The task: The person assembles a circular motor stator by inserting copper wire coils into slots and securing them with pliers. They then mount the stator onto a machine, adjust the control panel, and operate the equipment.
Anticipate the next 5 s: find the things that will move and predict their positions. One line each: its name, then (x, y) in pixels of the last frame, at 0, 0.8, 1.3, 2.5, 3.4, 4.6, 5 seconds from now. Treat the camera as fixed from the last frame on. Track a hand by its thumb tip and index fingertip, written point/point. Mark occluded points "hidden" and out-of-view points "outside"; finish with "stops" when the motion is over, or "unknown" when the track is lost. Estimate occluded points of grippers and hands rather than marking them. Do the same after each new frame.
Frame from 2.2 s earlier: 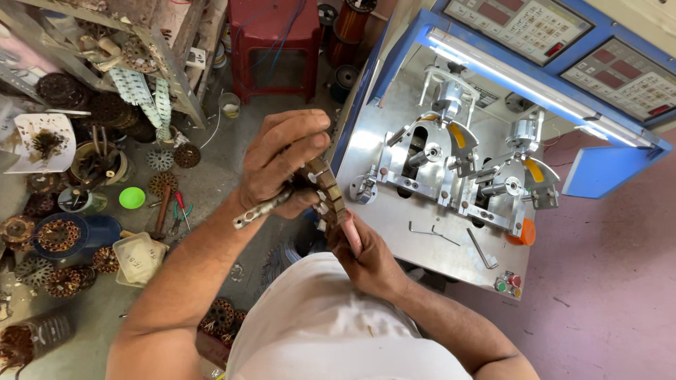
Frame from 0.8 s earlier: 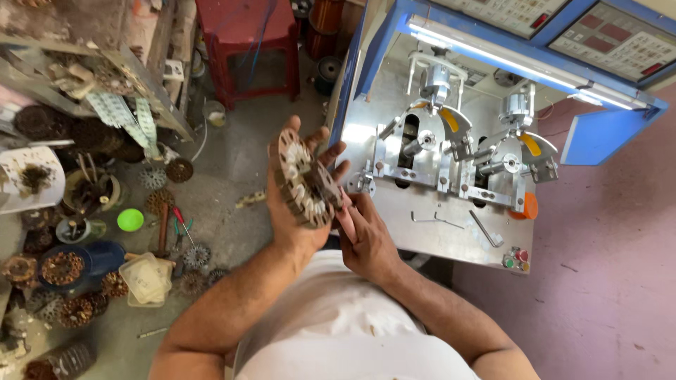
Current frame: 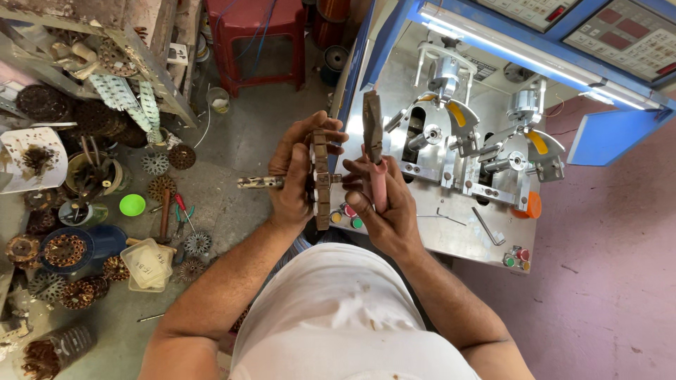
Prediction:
round slotted motor stator with shaft: (320, 180) (379, 208) (352, 206) (360, 207) (345, 210) (344, 225) (348, 230)
pink-handled pliers: (375, 153) (394, 149) (409, 227) (401, 231) (388, 224) (393, 235) (393, 239)
left hand: (296, 150)/(320, 117) (353, 262)/(346, 145) (336, 196)/(336, 156) (386, 239)/(351, 170) (329, 188)/(331, 174) (320, 207)/(339, 189) (313, 206)/(360, 207)
right hand: (348, 197)/(353, 164) (382, 226)/(372, 218) (436, 255)/(426, 231) (409, 249)/(419, 237) (404, 248)/(404, 232) (415, 258)/(426, 241) (412, 263)/(424, 248)

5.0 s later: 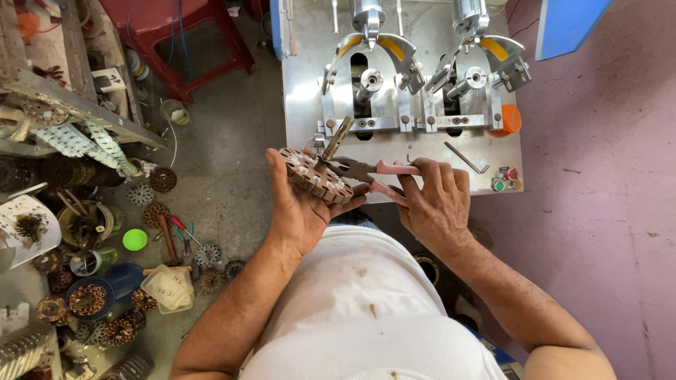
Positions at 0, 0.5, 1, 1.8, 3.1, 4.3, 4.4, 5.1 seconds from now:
round slotted motor stator with shaft: (316, 175) (318, 177) (324, 175) (315, 174) (328, 164) (424, 140) (432, 127) (423, 101)
pink-handled pliers: (372, 174) (374, 182) (387, 165) (368, 175) (503, 287) (543, 232) (518, 220) (526, 230)
left hand: (266, 159)/(325, 150) (268, 155)/(325, 160) (317, 163)/(312, 152) (273, 152)/(319, 150) (316, 157)/(327, 132) (415, 125)/(413, 106) (424, 112)/(421, 94) (418, 82)/(418, 77)
right hand: (397, 193)/(404, 174) (396, 198)/(404, 191) (426, 166)/(442, 167) (394, 190)/(405, 169) (515, 279)/(502, 267) (548, 225)/(537, 211) (528, 223)/(517, 210) (523, 226)/(521, 222)

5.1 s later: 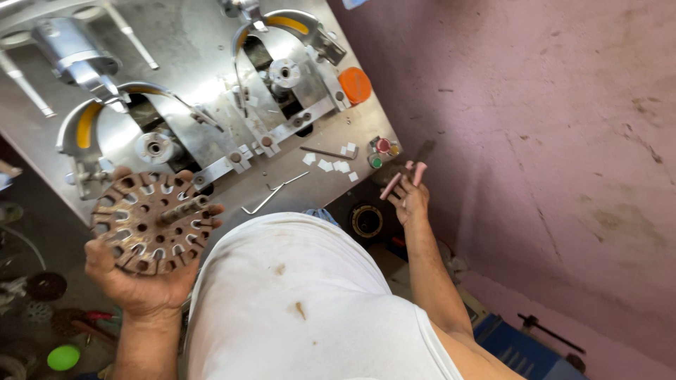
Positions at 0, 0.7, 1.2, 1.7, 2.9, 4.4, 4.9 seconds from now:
round slotted motor stator with shaft: (151, 223) (89, 271) (98, 249) (125, 216) (116, 144) (131, 135) (133, 136)
pink-handled pliers: (412, 169) (243, 204) (247, 200) stops
left hand: (97, 239)/(135, 173) (60, 311)/(55, 223) (150, 290)/(55, 206) (157, 269)/(38, 182) (99, 167)/(100, 145) (124, 156)/(128, 149) (125, 148)/(121, 139)
right hand: (404, 178)/(402, 170) (237, 219)/(224, 210) (194, 237)/(161, 191) (186, 155)/(197, 163) (151, 151)/(115, 144) (175, 159)/(114, 85) (183, 153)/(132, 89)

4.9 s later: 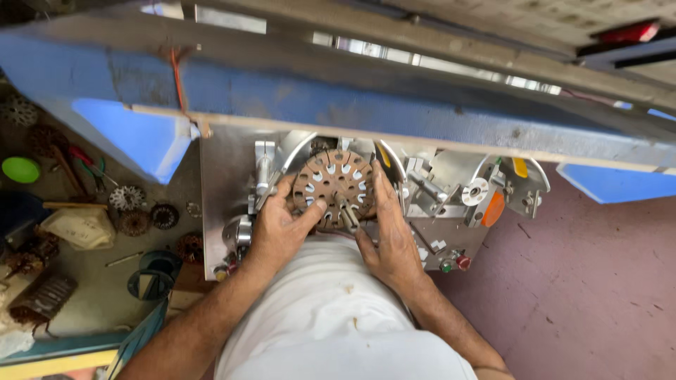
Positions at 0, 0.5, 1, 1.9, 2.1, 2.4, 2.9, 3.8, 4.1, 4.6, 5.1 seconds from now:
left hand: (324, 199)/(316, 170) (324, 203)/(316, 181) (324, 205)/(316, 180) (319, 190)/(316, 177) (322, 190)/(317, 179) (322, 189)/(318, 178) (323, 190)/(318, 180) (326, 182)/(319, 167) (330, 178)/(321, 164) (329, 176)/(321, 168) (326, 193)/(318, 167)
right hand: (358, 227)/(381, 170) (345, 228)/(375, 163) (350, 226)/(365, 159) (326, 233)/(372, 178) (327, 234)/(371, 180) (328, 235)/(370, 181) (329, 235)/(371, 181) (330, 227)/(374, 174) (332, 224)/(375, 171) (334, 223)/(378, 170) (332, 233)/(371, 179)

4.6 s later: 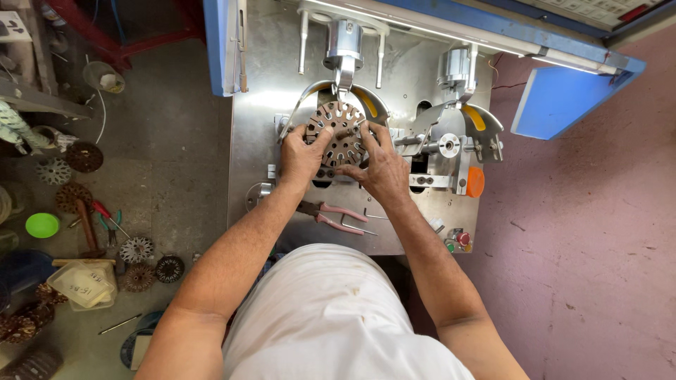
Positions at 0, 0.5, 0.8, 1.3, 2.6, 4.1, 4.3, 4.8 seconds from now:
round slotted motor stator with shaft: (337, 134) (339, 145) (338, 145) (336, 146) (339, 144) (339, 143) (342, 144) (340, 149)
left hand: (329, 131)/(323, 134) (329, 139)/(321, 133) (327, 140)/(323, 137) (326, 141)/(321, 137) (331, 136)/(326, 135) (336, 136)/(326, 131) (338, 135)/(327, 133) (338, 144)/(332, 141)
right hand: (337, 176)/(364, 124) (337, 183)/(360, 130) (336, 185)/(357, 131) (336, 186)/(358, 130) (327, 180)/(362, 142) (345, 184)/(364, 130) (346, 182)/(365, 127) (344, 192)/(368, 136)

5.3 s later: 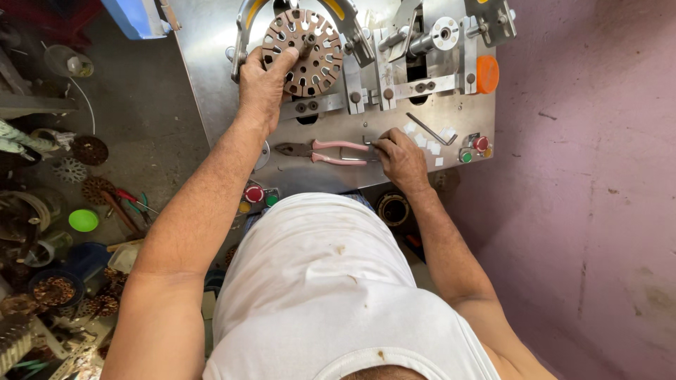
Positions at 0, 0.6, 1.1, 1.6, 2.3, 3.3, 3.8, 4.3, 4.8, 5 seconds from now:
round slotted motor stator with shaft: (302, 53) (304, 44) (306, 39) (305, 39) (301, 39) (303, 37) (306, 29) stops
small silver hex key: (356, 159) (374, 160) (353, 127) (326, 102) (323, 92) (320, 92) (326, 89) (325, 86) (324, 89) (324, 92)
left hand: (293, 54)/(285, 46) (253, 42)/(276, 44) (324, 112)/(331, 114) (313, 76)/(311, 73) (298, 66)/(288, 50) (297, 59)/(295, 48) (303, 86)/(297, 73) (315, 89)/outside stops
right hand: (374, 150)/(375, 143) (387, 172)/(391, 162) (342, 126)/(348, 123) (337, 116)/(335, 117) (325, 98)/(326, 96) (322, 98)/(321, 88) (323, 99)/(319, 97) (325, 98)/(316, 97) (331, 99)/(316, 101) (334, 100)/(316, 104)

